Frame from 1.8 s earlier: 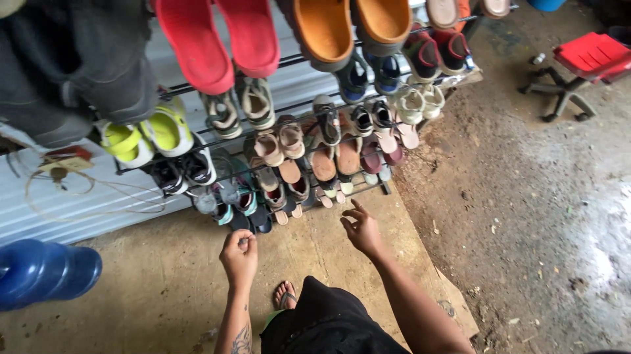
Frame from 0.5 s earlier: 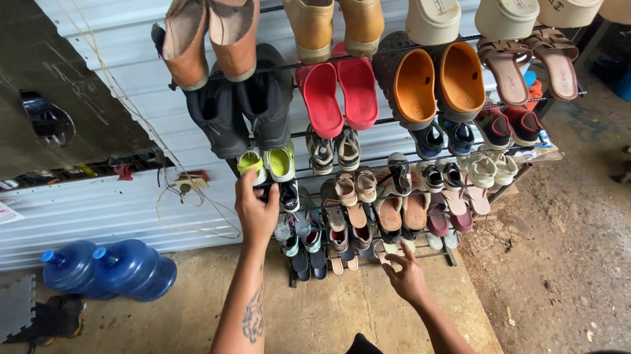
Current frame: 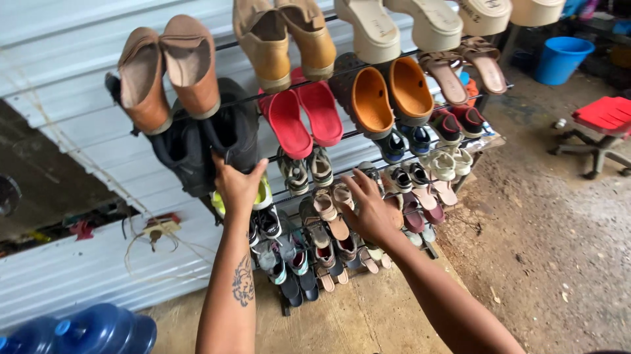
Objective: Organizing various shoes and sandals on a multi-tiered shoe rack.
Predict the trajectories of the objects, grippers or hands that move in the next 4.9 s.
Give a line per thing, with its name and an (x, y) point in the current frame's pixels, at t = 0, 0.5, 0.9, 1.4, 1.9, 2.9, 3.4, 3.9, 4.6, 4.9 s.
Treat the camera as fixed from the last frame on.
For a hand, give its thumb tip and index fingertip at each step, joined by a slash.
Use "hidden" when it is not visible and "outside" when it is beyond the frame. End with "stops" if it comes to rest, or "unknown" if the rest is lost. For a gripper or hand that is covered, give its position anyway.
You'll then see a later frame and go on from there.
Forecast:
black lace-up shoe: (184, 157) (184, 157) (184, 157) (181, 149) (180, 159) (313, 222) (367, 247) (440, 242) (452, 243) (453, 241)
left hand: (264, 161)/(215, 146) (262, 158)/(215, 145) (263, 160)/(218, 142) (201, 171)/(166, 154) (202, 186)/(174, 179) unknown
right hand: (342, 205)/(343, 175) (296, 175)/(289, 147) (295, 177)/(291, 149) (298, 188)/(300, 160) (327, 226)/(330, 202) (339, 271)/(343, 247) (372, 284)/(393, 261) (446, 265)/(436, 244) (451, 259)/(462, 250) (456, 253)/(468, 254)

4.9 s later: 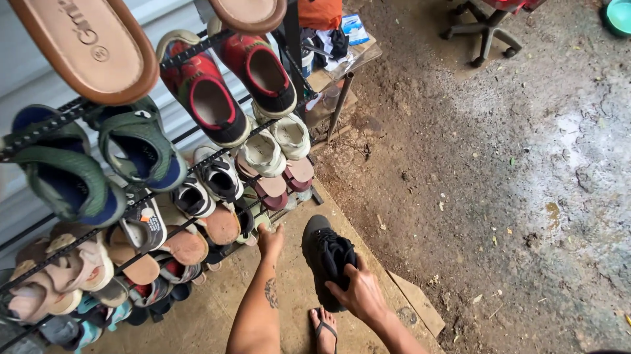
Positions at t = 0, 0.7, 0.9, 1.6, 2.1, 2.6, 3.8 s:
black lace-up shoe: (328, 261) (329, 252) (330, 253) (323, 253) (279, 222) (277, 217) (265, 212)
maroon quilted slide sandal: (274, 200) (274, 200) (269, 202) (282, 241) (257, 309) (252, 302) (257, 302)
left hand: (283, 226)/(264, 223) (274, 203)/(259, 206) (273, 204)/(261, 205) (291, 269)/(280, 264) (276, 344)/(267, 335) (266, 338)/(253, 330) (272, 337)/(258, 333)
right hand: (329, 287)/(347, 279) (332, 280)/(350, 273) (334, 282)/(353, 277) (332, 283)/(347, 274) (294, 252)/(306, 248) (287, 235)/(298, 232) (272, 224)/(285, 222)

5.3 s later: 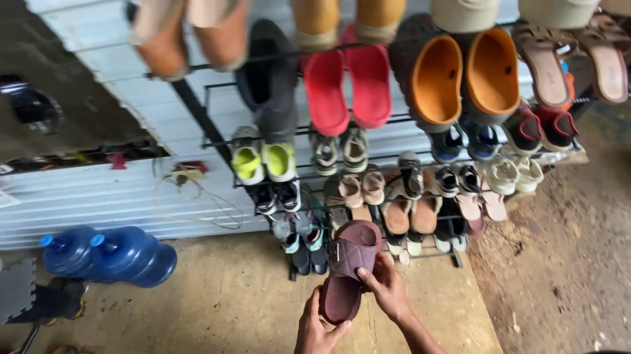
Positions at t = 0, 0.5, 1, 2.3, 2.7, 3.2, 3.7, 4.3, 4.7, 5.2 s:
black lace-up shoe: (270, 81) (270, 81) (270, 81) (270, 81) (265, 98) (267, 113) (252, 137) (398, 264) (492, 290) (535, 264)
maroon quilted slide sandal: (350, 268) (248, 226) (212, 123) (214, 108) (215, 107) (220, 108) (205, 116) (218, 118) hidden hidden
left hand: (345, 319)/(319, 286) (261, 275)/(221, 248) (236, 162)/(191, 143) (237, 136)/(199, 128) (240, 137)/(200, 128) (243, 136)/(200, 125) (229, 143)/(184, 130) (343, 267)/(330, 243) (413, 286)/(411, 277) (459, 259)/(443, 254)
right hand: (362, 269)/(368, 250) (284, 257)/(301, 219) (312, 249)/(327, 218) (262, 147)/(267, 95) (264, 133)/(273, 106) (270, 156)/(280, 129) (267, 193)/(277, 171) (396, 340)/(409, 336) (467, 335)/(483, 336) (521, 312)/(530, 309)

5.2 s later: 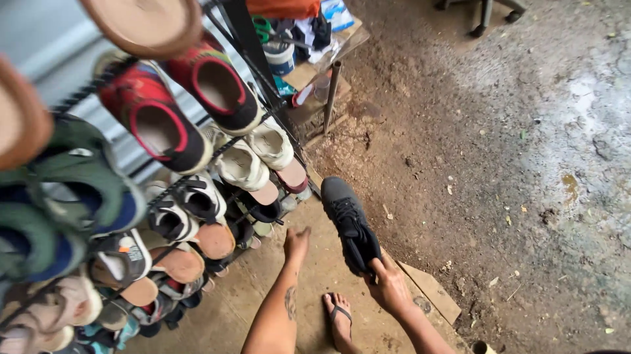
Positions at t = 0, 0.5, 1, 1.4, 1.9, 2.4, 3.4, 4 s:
black lace-up shoe: (350, 226) (359, 205) (352, 204) (327, 207) (282, 212) (272, 206) (267, 205) (286, 223)
maroon quilted slide sandal: (297, 184) (293, 188) (291, 208) (307, 253) (277, 294) (277, 298) (276, 297) (263, 332)
left hand: (309, 228)/(296, 227) (288, 189)/(278, 195) (291, 215)/(286, 217) (315, 282)/(311, 280) (289, 326)/(286, 322) (291, 329)/(287, 328) (291, 327)/(287, 323) outside/(275, 353)
right hand: (365, 276)/(371, 269) (372, 254)/(381, 249) (374, 250)/(380, 243) (355, 246)/(360, 240) (299, 227)/(302, 221) (284, 213)/(290, 209) (282, 211)/(279, 196) (266, 330)/(274, 299)

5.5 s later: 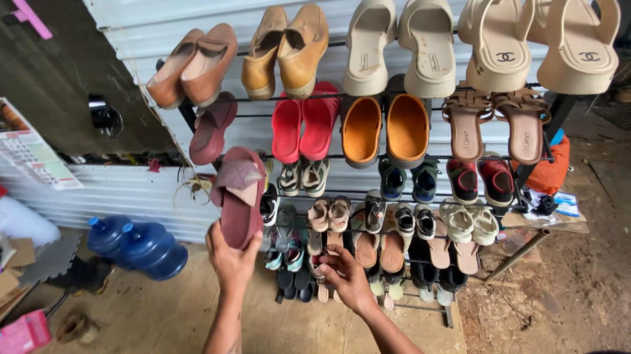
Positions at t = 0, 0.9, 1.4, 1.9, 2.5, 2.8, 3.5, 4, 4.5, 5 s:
maroon quilted slide sandal: (240, 197) (234, 118) (234, 116) (233, 115) (247, 140) stops
left hand: (260, 232)/(221, 220) (263, 146)/(237, 132) (268, 143)/(238, 126) (270, 141)/(238, 125) (273, 211)/(255, 197) (288, 295)/(287, 289) (320, 353)/(321, 342) (331, 352)/(326, 323) (335, 351)/(320, 312) (342, 353)/(322, 312)
right hand: (323, 267)/(327, 248) (317, 253)/(329, 243) (307, 254)/(318, 245) (315, 261)/(325, 254) (375, 292)/(383, 284) (422, 330)/(424, 321) outside outside outside outside

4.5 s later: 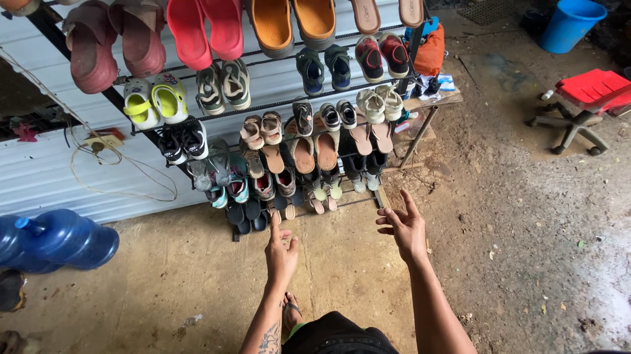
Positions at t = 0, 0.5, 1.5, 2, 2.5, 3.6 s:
left hand: (295, 238)/(273, 213) (301, 238)/(275, 212) (298, 244)/(270, 219) (300, 244)/(270, 219) (324, 239)/(293, 210) (234, 266)/(209, 244)
right hand: (389, 209)/(405, 189) (397, 212)/(414, 192) (378, 219)/(396, 196) (371, 220)/(388, 194) (347, 228)/(363, 194) (365, 233)/(377, 207)

